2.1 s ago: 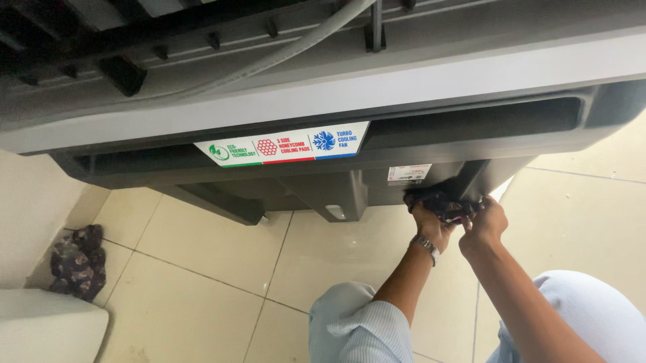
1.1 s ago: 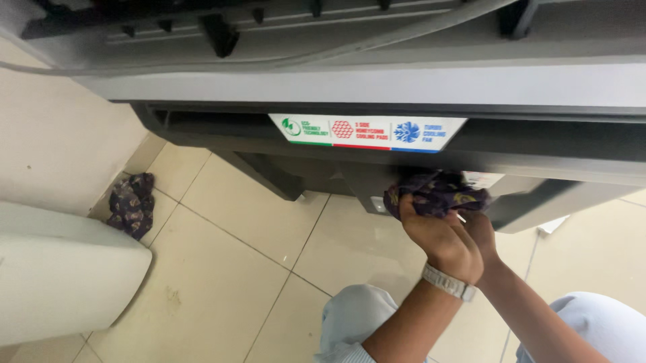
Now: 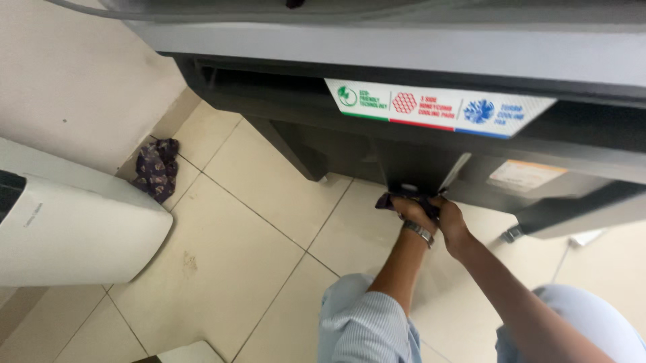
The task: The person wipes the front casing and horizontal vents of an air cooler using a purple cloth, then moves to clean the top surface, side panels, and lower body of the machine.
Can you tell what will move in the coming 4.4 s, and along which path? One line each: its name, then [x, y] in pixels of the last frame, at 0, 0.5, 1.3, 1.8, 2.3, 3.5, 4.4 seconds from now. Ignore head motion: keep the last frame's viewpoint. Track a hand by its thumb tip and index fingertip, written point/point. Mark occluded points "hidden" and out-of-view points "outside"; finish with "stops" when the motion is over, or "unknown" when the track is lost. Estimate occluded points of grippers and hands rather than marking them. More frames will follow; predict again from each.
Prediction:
purple floral cloth: [410, 204] [400, 196] [396, 192] [403, 191] [393, 180] [409, 158] [360, 158]
left hand: [390, 187]/[415, 175] [374, 185]/[395, 170] [384, 186]/[395, 175] [376, 184]/[382, 177] [392, 177]/[388, 174] [449, 166]/[436, 169] [392, 168]/[365, 145]
right hand: [432, 200]/[425, 199] [420, 199]/[414, 199] [420, 203]/[427, 206] [423, 200]/[422, 202] [427, 192]/[434, 194] [480, 151]/[480, 166] [379, 198]/[391, 172]

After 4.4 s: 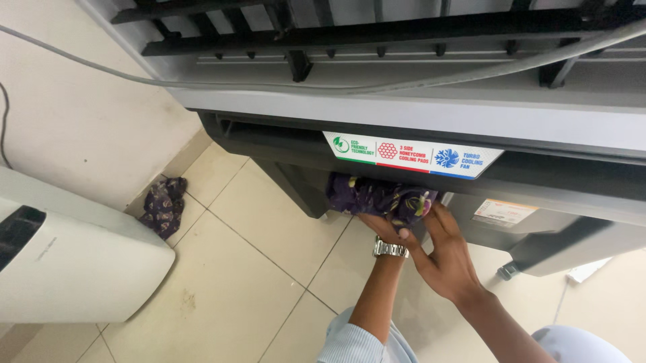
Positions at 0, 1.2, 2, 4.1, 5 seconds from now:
purple floral cloth: [382, 198] [417, 221] hidden [381, 217] [375, 202]
left hand: [412, 206]/[385, 185] [441, 189]/[413, 185] [440, 171]/[408, 151] [418, 190]/[433, 186] [405, 202]/[420, 195]
right hand: [407, 233]/[416, 210] [309, 198]/[286, 172] [309, 207]/[299, 166] [382, 214]/[376, 209] [384, 212]/[378, 209]

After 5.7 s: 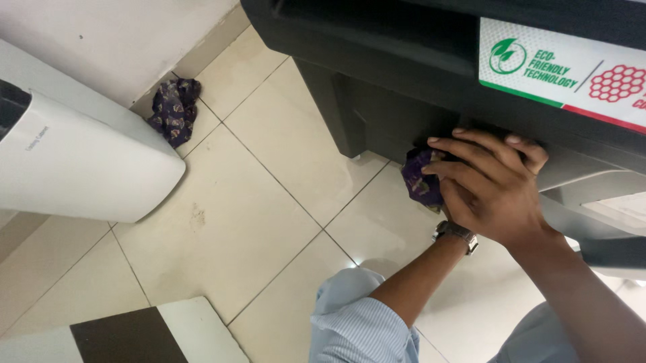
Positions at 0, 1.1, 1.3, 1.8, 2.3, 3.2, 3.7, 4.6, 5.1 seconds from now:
purple floral cloth: [424, 175] [368, 153] [391, 171] [327, 161] [293, 97] outside hidden hidden hidden
left hand: [505, 174]/[495, 154] [378, 141]/[411, 127] [404, 146]/[438, 136] [321, 143]/[332, 144] [316, 98]/[327, 87] outside unknown
right hand: [441, 178]/[432, 175] [420, 183]/[417, 186] [411, 182]/[409, 183] [410, 175]/[408, 182] [424, 189]/[418, 197] unknown

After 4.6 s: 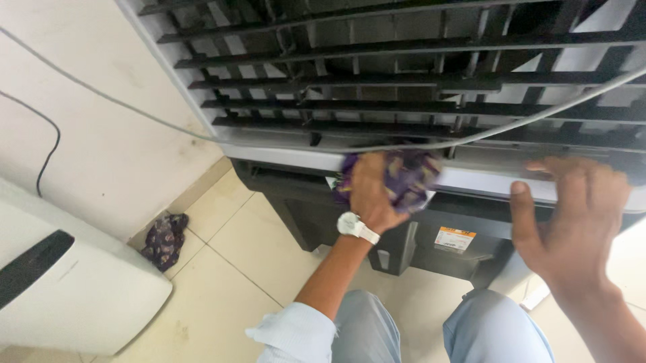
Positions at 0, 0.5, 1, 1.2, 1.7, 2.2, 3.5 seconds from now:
purple floral cloth: [396, 179] [315, 174] [257, 173] [254, 174] [215, 198] [272, 167] [236, 136]
left hand: [416, 197]/[399, 158] [341, 185]/[328, 156] [282, 174]/[268, 153] [274, 180]/[241, 168] [227, 189]/[216, 185] [287, 180]/[274, 167] [242, 142]/[234, 136]
right hand: [512, 186]/[525, 169] [355, 193]/[349, 182] [342, 208]/[333, 184] [342, 210]/[331, 181] [347, 210]/[338, 186] [349, 212]/[350, 203] [327, 189]/[344, 188]

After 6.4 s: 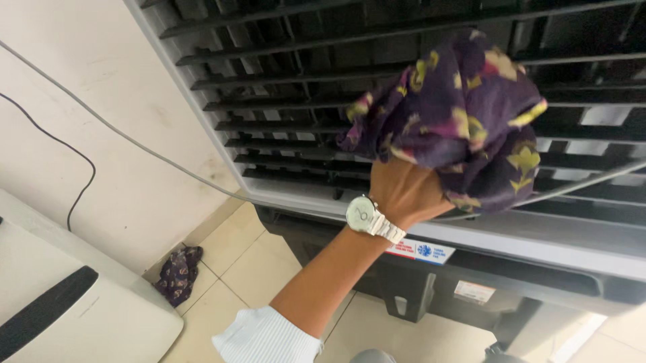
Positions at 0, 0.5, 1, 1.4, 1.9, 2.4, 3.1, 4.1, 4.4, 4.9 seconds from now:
purple floral cloth: [452, 119] [421, 255] outside hidden hidden [462, 31] hidden hidden hidden hidden
left hand: [482, 182]/[464, 132] [457, 182]/[434, 121] outside unknown

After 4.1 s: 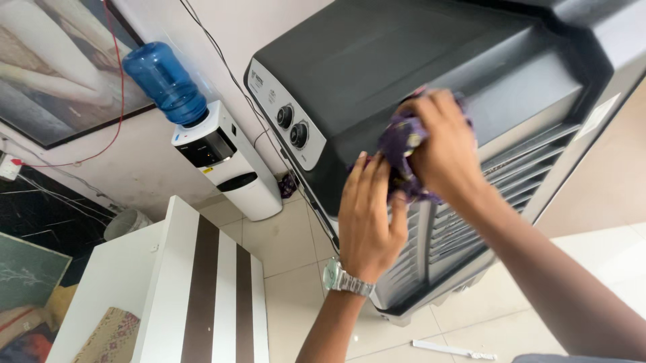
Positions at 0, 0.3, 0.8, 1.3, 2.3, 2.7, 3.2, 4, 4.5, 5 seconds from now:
purple floral cloth: [416, 146] [395, 154] [421, 127] [488, 67] outside outside outside outside [595, 34] [561, 57]
left hand: [400, 193]/[390, 161] [335, 137]/[341, 131] [395, 110]/[359, 81] [425, 115]/[409, 92] [520, 37]/[500, 15] [526, 30]/[504, 7] [544, 35]/[519, 6] [536, 26]/[513, 2] outside [514, 32]/[488, 21]
right hand: [416, 133]/[405, 109] [375, 157]/[360, 124] [380, 126]/[370, 100] [482, 49]/[477, 14] outside outside outside outside [577, 43]/outside [539, 59]/[535, 17]

